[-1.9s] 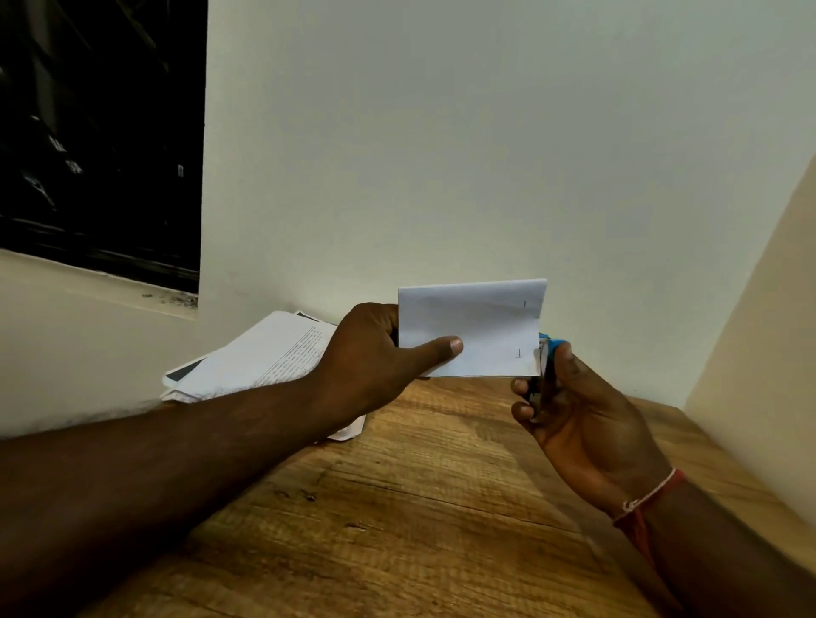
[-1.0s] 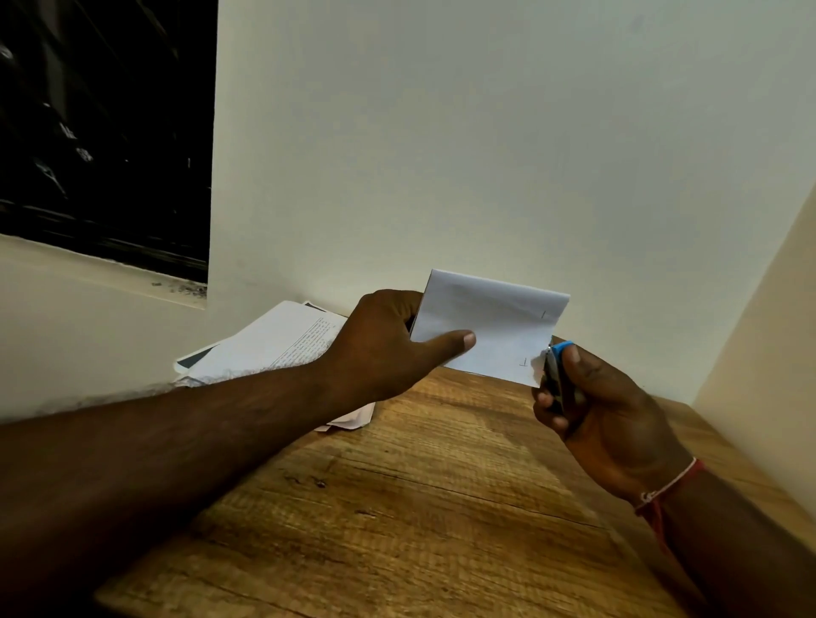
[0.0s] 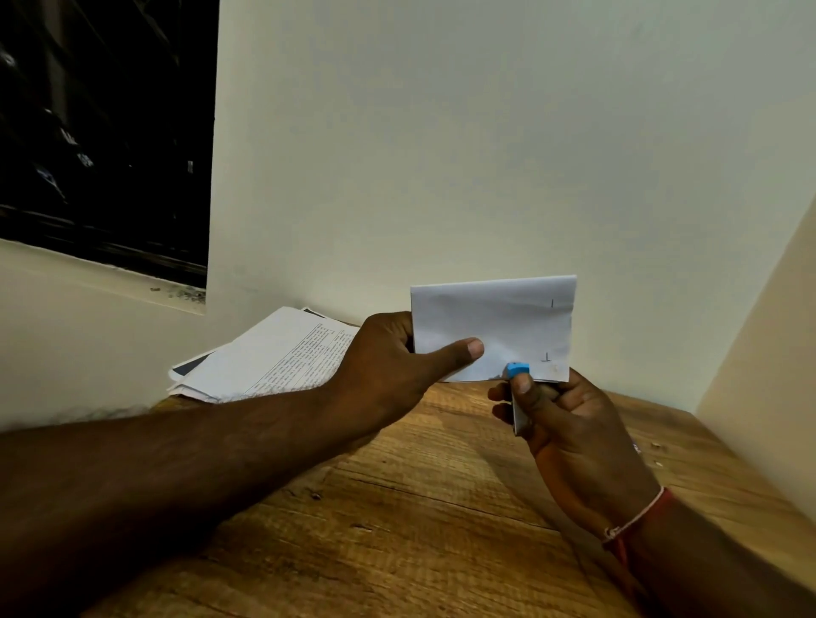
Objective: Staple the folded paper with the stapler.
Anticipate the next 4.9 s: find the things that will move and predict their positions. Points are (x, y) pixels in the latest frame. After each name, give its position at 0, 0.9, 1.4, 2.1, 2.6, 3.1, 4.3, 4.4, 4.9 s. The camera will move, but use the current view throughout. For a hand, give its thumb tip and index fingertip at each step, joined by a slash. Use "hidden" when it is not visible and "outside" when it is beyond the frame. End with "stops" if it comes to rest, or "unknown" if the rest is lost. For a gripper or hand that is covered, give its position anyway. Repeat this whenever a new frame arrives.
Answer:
folded white paper: (493, 330) (497, 333) (483, 327) (478, 352) (507, 371) (492, 359) (470, 397) (470, 373) (472, 383)
small blue and metal stapler: (519, 398) (521, 398) (519, 398) (506, 453) stops
left hand: (470, 343)/(463, 331) (475, 345)/(465, 327) (463, 340)/(454, 325) (470, 354)/(422, 281) (471, 411)/(483, 370) (482, 387)/(482, 381) (473, 362)/(477, 377) (466, 342)/(470, 362) (464, 333)/(460, 355)
right hand: (531, 384)/(507, 362) (531, 384)/(512, 364) (521, 380)/(501, 369) (521, 372)/(505, 365) (542, 374)/(535, 364) (513, 376)/(503, 365) (495, 391)/(484, 392) (507, 379)/(498, 371) (516, 378)/(520, 399)

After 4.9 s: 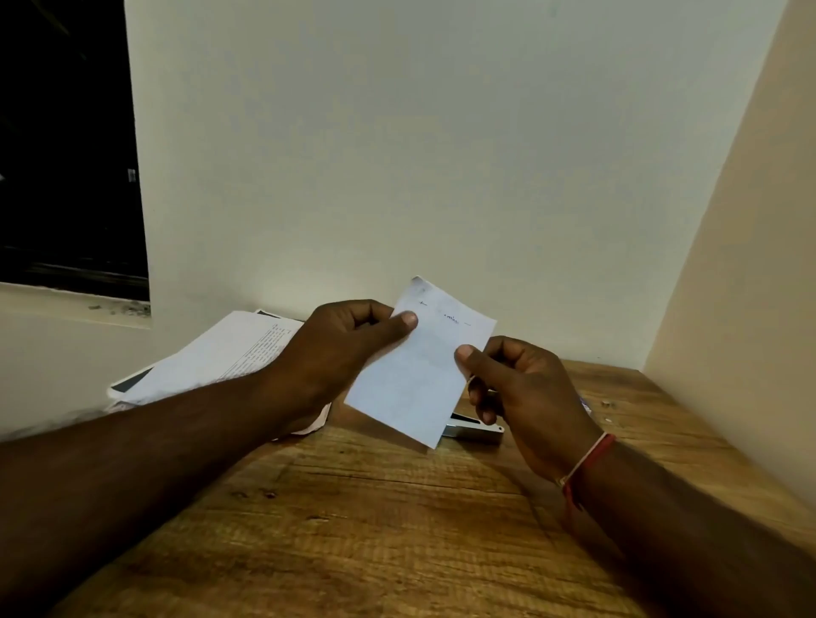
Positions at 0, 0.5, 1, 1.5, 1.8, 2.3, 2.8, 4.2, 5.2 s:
folded white paper: (422, 363) (428, 357) (451, 365) (445, 348) (457, 346) (435, 304) (448, 303) (476, 309) (465, 308)
small blue and metal stapler: (469, 429) (469, 429) (469, 429) (469, 429) (469, 429) (454, 424) (458, 382) stops
left hand: (408, 314)/(408, 337) (411, 329)/(409, 332) (434, 376)/(435, 360) (421, 374)/(419, 354) (409, 369)/(396, 364) (391, 334)/(385, 327) (404, 338)/(397, 333) (422, 343)/(412, 337) (419, 342)/(411, 334)
right hand: (465, 353)/(470, 373) (468, 352)/(465, 366) (469, 346)/(447, 355) (477, 347)/(479, 324) (490, 338)/(495, 319) (421, 438)/(429, 418) (461, 355)/(443, 355) (465, 364)/(446, 356) (460, 355)/(442, 358)

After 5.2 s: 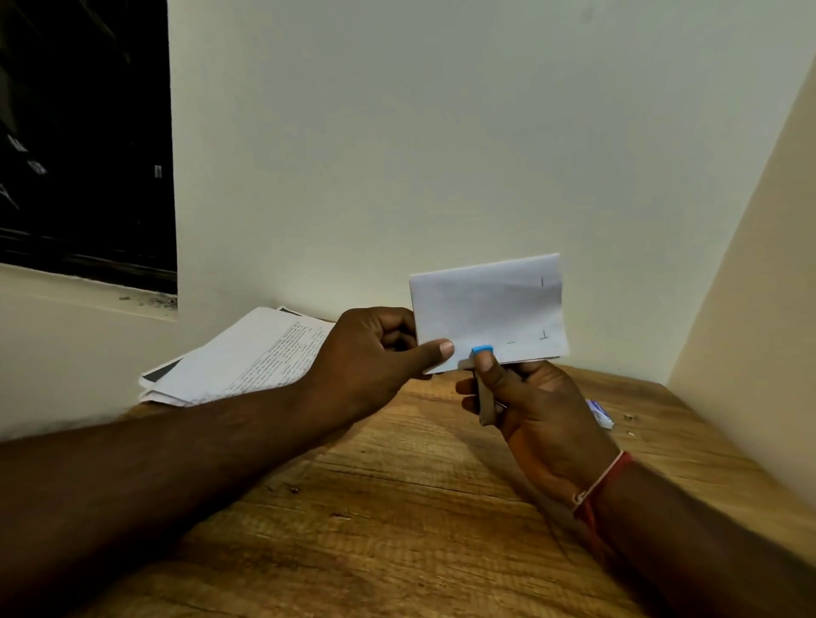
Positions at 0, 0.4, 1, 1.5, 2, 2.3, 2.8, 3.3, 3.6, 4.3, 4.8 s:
folded white paper: (491, 313) (465, 321) (485, 335) (493, 332) (477, 339) (467, 363) (476, 366) (472, 365) (466, 369) (440, 395) (451, 366)
small blue and metal stapler: (485, 385) (478, 426) (485, 440) stops
left hand: (443, 345)/(436, 337) (426, 337)/(412, 304) (437, 373)/(452, 330) (434, 376)/(449, 334) (453, 379)/(446, 363) (450, 365)/(445, 365) (444, 366)/(446, 363) (451, 357)/(451, 366) (450, 359)/(450, 367) (459, 357)/(456, 368) (432, 350)/(434, 339)
right hand: (486, 361)/(466, 363) (442, 439)/(452, 417) (508, 350)/(498, 347) (509, 350)/(498, 351) (489, 361)/(474, 366) (470, 369)/(462, 375) (468, 386)/(459, 381) (464, 374)/(453, 395) (485, 360)/(461, 380) (450, 383)/(430, 408) (512, 335)/(510, 337)

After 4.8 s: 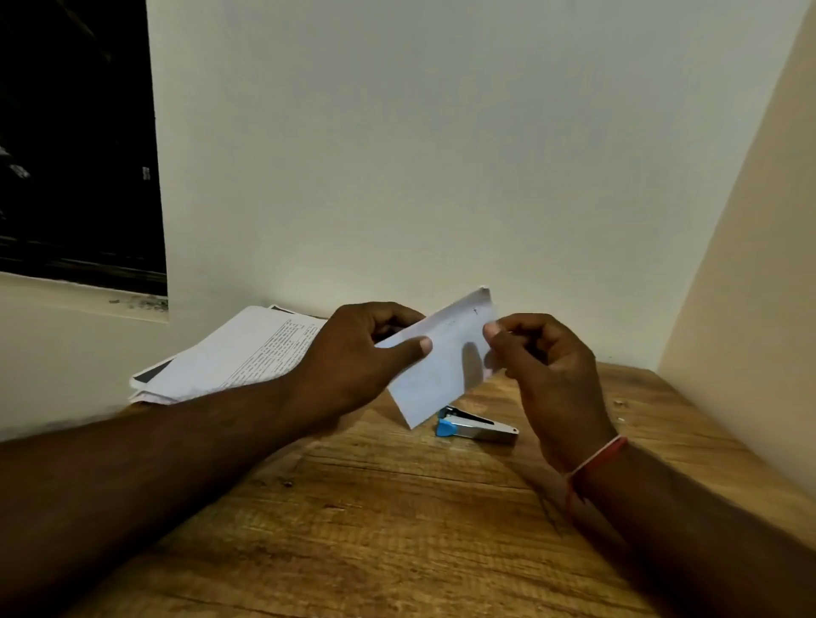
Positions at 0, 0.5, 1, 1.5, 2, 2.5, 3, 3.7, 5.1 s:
folded white paper: (441, 357) (446, 374) (449, 376) (454, 378) (453, 369) (457, 351) (470, 336) (456, 338) (463, 299)
small blue and metal stapler: (476, 427) (476, 427) (476, 427) (476, 427) (476, 427) (476, 427) (476, 427) (476, 427) (467, 384)
left hand: (422, 342)/(424, 331) (430, 356)/(424, 340) (427, 342)/(420, 357) (436, 343)/(422, 349) (429, 330)/(415, 336) (413, 318)/(403, 324) (421, 340)/(418, 334) (420, 353)/(416, 341) (418, 331)/(409, 325)
right hand: (500, 325)/(498, 327) (488, 342)/(479, 355) (485, 344)/(481, 352) (492, 333)/(478, 342) (501, 330)/(481, 336) (503, 324)/(492, 323) (527, 313)/(477, 350) (494, 352)/(488, 336) (473, 355)/(456, 357)

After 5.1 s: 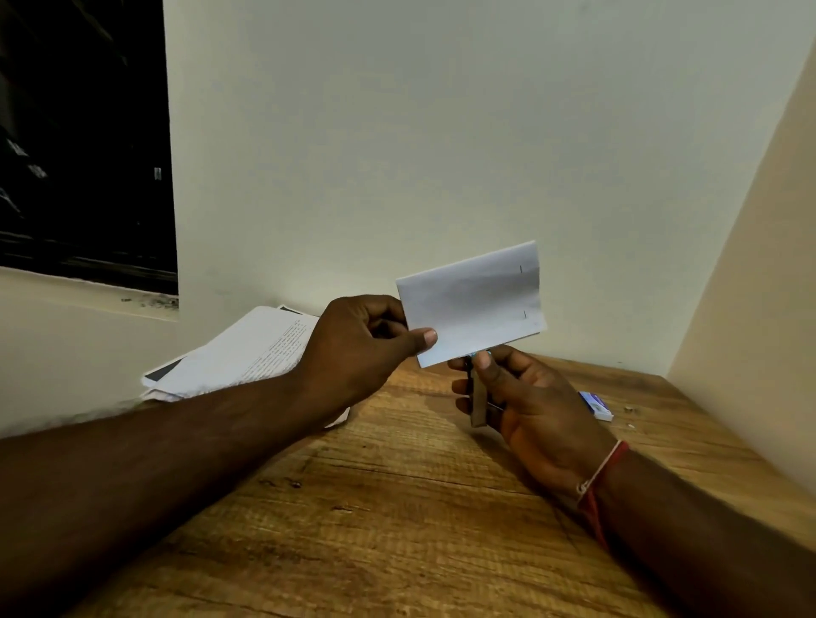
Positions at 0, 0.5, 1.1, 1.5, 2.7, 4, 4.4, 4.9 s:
folded white paper: (473, 303) (495, 315) (508, 322) (505, 325) (504, 326) (477, 324) stops
small blue and metal stapler: (478, 389) (473, 394) (469, 397) (466, 400) (470, 402) (495, 429) stops
left hand: (429, 335)/(419, 329) (443, 346)/(432, 337) (448, 356)/(438, 346) (448, 358)/(437, 354) (452, 359)/(439, 365) (428, 352)/(437, 312) (439, 336)/(440, 317) (440, 358)/(442, 321)
right hand: (483, 360)/(465, 361) (474, 372)/(460, 366) (468, 378)/(454, 373) (462, 383)/(452, 373) (461, 379)/(456, 370) (514, 350)/(505, 337) (511, 348)/(507, 329) (500, 354)/(496, 324)

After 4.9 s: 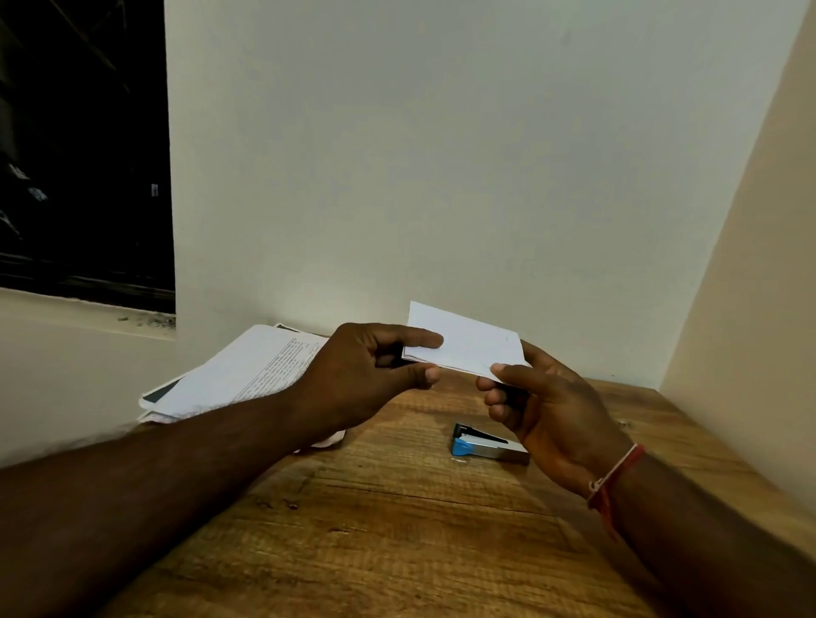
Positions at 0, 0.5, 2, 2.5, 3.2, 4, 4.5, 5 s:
folded white paper: (464, 342) (468, 342) (466, 342) (463, 343) (466, 342) (464, 372) (337, 320) (302, 379)
small blue and metal stapler: (488, 445) (488, 445) (488, 445) (488, 445) (488, 445) (488, 445) (480, 442) (527, 402)
left hand: (433, 376)/(435, 339) (424, 365)/(430, 326) (416, 358)/(437, 323) (420, 350)/(422, 345) (421, 338)/(426, 353) (422, 347)/(415, 307) (331, 317)/(311, 284) (308, 387)/(278, 377)
right hand: (493, 371)/(489, 341) (496, 371)/(484, 351) (498, 378)/(499, 369) (489, 365)/(497, 333) (504, 359)/(491, 355) (508, 359)/(519, 323) (456, 434)/(465, 405) (506, 408)/(520, 408)

